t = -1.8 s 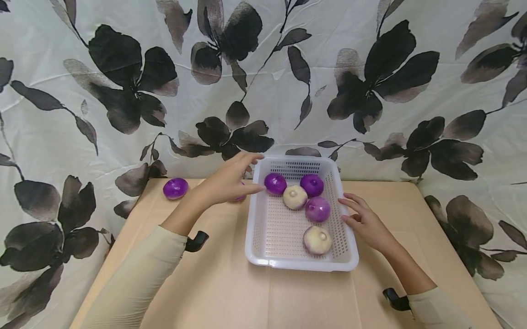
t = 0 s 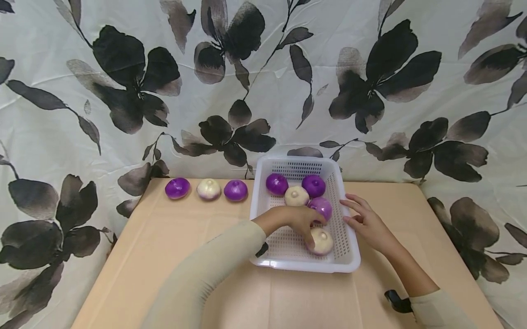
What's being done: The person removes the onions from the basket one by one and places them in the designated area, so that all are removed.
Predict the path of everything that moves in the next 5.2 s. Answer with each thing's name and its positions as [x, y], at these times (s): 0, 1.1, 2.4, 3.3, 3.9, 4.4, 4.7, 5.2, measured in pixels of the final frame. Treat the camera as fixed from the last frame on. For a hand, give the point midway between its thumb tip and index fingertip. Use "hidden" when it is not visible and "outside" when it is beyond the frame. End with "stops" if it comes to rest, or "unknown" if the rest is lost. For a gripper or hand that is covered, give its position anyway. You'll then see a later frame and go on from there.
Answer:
large white onion: [319, 240] [317, 234] [259, 198] [226, 206] [229, 216] stops
left hand: [318, 237] [317, 234] [257, 197] [222, 207] [222, 216] [221, 218] [222, 217] [219, 212]

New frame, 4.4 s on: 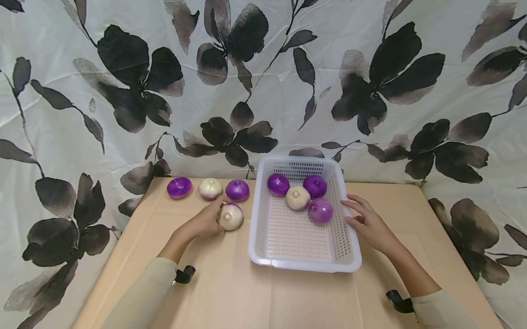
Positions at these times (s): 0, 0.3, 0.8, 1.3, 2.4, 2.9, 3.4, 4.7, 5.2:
left hand: [223, 217] [223, 217] [221, 211] [228, 195] [305, 189] [321, 202] [328, 210] stops

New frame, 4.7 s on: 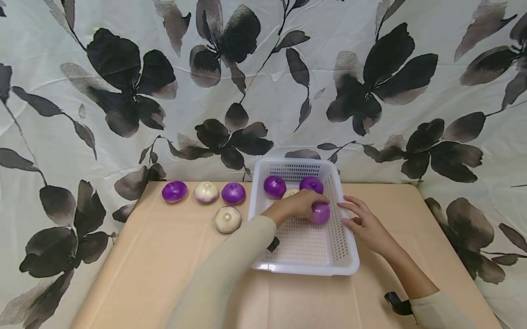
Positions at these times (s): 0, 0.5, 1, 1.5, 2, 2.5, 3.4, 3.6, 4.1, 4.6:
light purple onion: [319, 213] [321, 210] [317, 203] [305, 198] [277, 196] [235, 194] [200, 216] [199, 215] [204, 213] [204, 214]
left hand: [322, 213] [323, 210] [320, 203] [309, 197] [281, 193] [236, 193] [196, 211] [197, 209] stops

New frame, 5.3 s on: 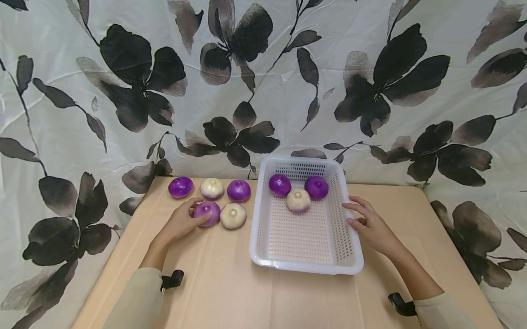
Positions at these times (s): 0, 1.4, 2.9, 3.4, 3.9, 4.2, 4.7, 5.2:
left hand: [203, 207] [202, 195] [302, 183] [308, 195] [302, 197] [299, 201] [304, 204] [306, 205]

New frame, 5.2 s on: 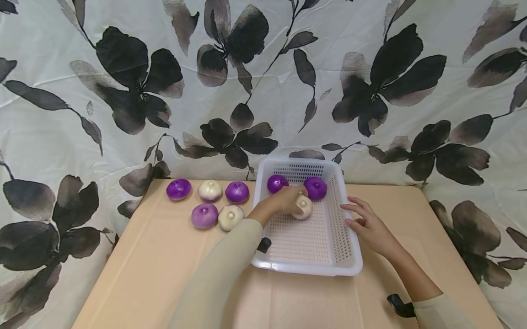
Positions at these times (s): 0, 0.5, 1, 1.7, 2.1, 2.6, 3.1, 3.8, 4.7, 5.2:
white onion: [301, 207] [302, 200] [295, 185] [239, 186] [200, 193] [171, 207] [166, 213] stops
left hand: [304, 206] [306, 197] [296, 183] [240, 183] [197, 190] [167, 203] [162, 209] stops

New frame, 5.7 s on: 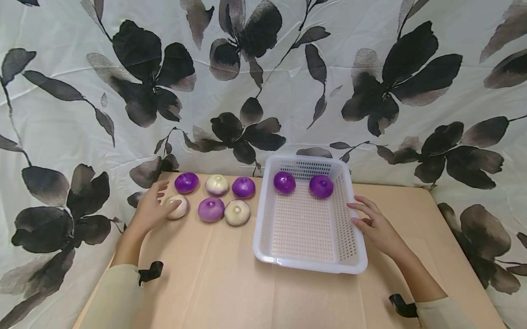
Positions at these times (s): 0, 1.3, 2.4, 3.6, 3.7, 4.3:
left hand: [170, 191] [237, 165] [315, 168] [322, 183] stops

